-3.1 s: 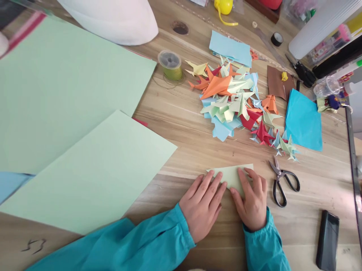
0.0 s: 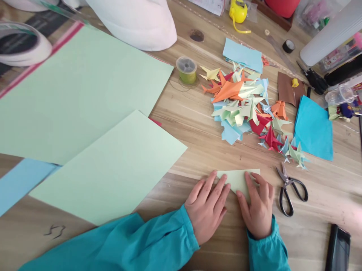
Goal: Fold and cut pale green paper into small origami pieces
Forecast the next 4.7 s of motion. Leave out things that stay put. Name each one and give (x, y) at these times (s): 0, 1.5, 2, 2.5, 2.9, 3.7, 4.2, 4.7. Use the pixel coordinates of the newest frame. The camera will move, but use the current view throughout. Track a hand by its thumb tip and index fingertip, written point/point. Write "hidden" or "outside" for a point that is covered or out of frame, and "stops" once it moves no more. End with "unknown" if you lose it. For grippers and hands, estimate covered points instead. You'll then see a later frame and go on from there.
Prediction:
left hand: (227, 207)/(230, 186) (228, 199)/(224, 175) (229, 209)/(233, 185) (230, 208)/(228, 176) (232, 204)/(229, 175) (239, 210)/(239, 183) (242, 218)/(248, 198) (236, 208)/(242, 191)
right hand: (239, 192)/(246, 173) (239, 189)/(245, 173) (241, 187)/(245, 171) (245, 185)/(245, 170) (246, 181)/(243, 171) (250, 177)/(244, 172) (250, 177)/(245, 170) (250, 181)/(246, 170)

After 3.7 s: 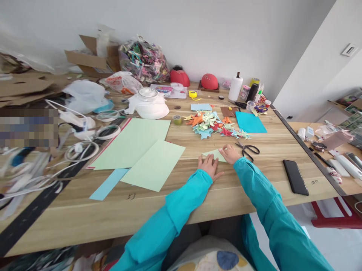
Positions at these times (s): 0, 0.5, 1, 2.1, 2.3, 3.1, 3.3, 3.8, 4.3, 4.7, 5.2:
left hand: (223, 171)/(219, 159) (226, 173)/(226, 163) (220, 170)/(222, 162) (213, 157)/(210, 157) (215, 157)/(210, 153) (205, 151)/(209, 149) (205, 151)/(209, 149) (207, 149)/(209, 147) (207, 149)/(210, 147) (207, 149)/(210, 148) (209, 152)/(210, 148)
right hand: (219, 150)/(220, 154) (219, 149)/(220, 153) (220, 151)/(220, 151) (208, 168)/(210, 157) (209, 169)/(211, 158) (205, 167)/(209, 158) (203, 163)/(208, 153) (203, 160)/(208, 151) (205, 169)/(210, 160) (208, 176)/(213, 168) (210, 179)/(214, 172)

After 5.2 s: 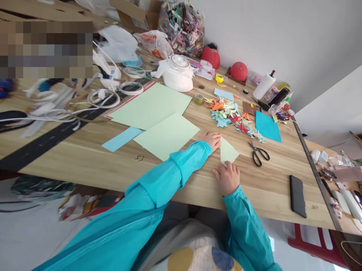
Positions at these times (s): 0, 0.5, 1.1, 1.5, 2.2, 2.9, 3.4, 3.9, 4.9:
small folded pale green paper: (227, 151) (227, 148) (227, 148) (226, 146) (224, 143) (222, 155) (224, 154) (225, 154) (226, 143)
left hand: (220, 143)/(222, 140) (221, 148)/(222, 139) (218, 152)/(220, 151) (220, 167)/(222, 159) (224, 171)/(226, 162) (223, 169)/(223, 164) (222, 169)/(222, 160) (219, 161)/(222, 158) (220, 147)/(221, 144)
right hand: (215, 170)/(220, 164) (211, 161)/(220, 151) (219, 160)/(218, 151) (219, 159)/(218, 152) (220, 153)/(219, 148) (224, 143)/(221, 137) (229, 144)/(224, 135) (234, 143)/(232, 140) (227, 149)/(229, 147)

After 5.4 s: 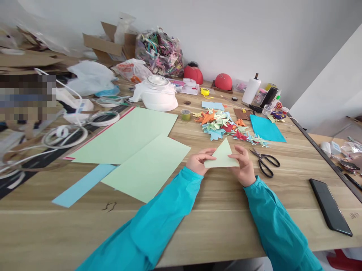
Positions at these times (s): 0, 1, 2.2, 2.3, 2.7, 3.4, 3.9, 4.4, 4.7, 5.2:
small folded pale green paper: (223, 157) (227, 154) (229, 164) (228, 164) (228, 164) (229, 161) (229, 161) (229, 159) stops
left hand: (219, 162)/(217, 160) (221, 159)/(215, 153) (223, 162)/(221, 166) stops
right hand: (226, 167)/(228, 158) (226, 162)/(234, 149) (233, 156)/(231, 156) (233, 156)/(232, 156) (226, 164)/(231, 157) (231, 159)/(234, 155) (230, 160)/(234, 156) (223, 167)/(227, 156) (222, 167)/(223, 162) (222, 168)/(224, 166)

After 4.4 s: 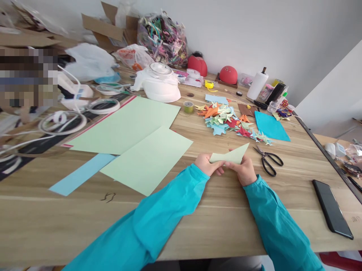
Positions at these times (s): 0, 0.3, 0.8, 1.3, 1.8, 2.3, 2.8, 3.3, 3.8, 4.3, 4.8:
small folded pale green paper: (232, 156) (231, 155) (231, 154) (230, 154) (229, 155) (228, 154) (226, 153) (222, 150) (222, 151) (223, 156) (225, 157)
left hand: (228, 162)/(226, 164) (227, 160)/(223, 163) (228, 160)/(224, 163) (228, 162)/(225, 161) (228, 166)/(225, 162) (226, 166)/(223, 163) (225, 165)/(221, 162) (223, 160)/(218, 157) (225, 153)/(217, 146) (222, 160)/(222, 158) (221, 161)/(223, 161)
right hand: (226, 163)/(230, 152) (225, 164)/(226, 158) (225, 164)/(227, 162) (225, 164)/(225, 160) (225, 165)/(226, 163) (224, 167)/(225, 163) (226, 166)/(226, 157) (236, 153)/(236, 154) (230, 160)/(227, 160) (229, 161)/(226, 160) (227, 163)/(223, 163)

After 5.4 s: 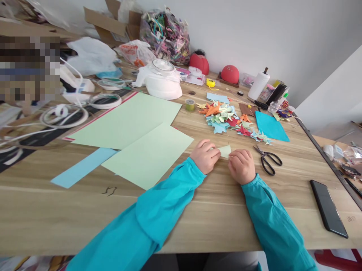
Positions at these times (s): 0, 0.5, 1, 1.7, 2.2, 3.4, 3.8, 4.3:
small folded pale green paper: (225, 152) (218, 147) (225, 151) (224, 148) (227, 150) (226, 149) (227, 149) (220, 145)
left hand: (218, 155)/(221, 157) (211, 149)/(216, 151) (224, 159)/(222, 160) (209, 148)/(211, 148) (220, 155)/(223, 153) (216, 151)/(219, 149) (223, 156)/(224, 158) (215, 150)/(217, 153)
right hand: (230, 160)/(228, 163) (238, 156)/(236, 157) (227, 160)/(223, 161) (237, 155)/(233, 156) (233, 157)/(230, 157) (235, 155)/(232, 155) (227, 159)/(223, 159) (240, 153)/(237, 153)

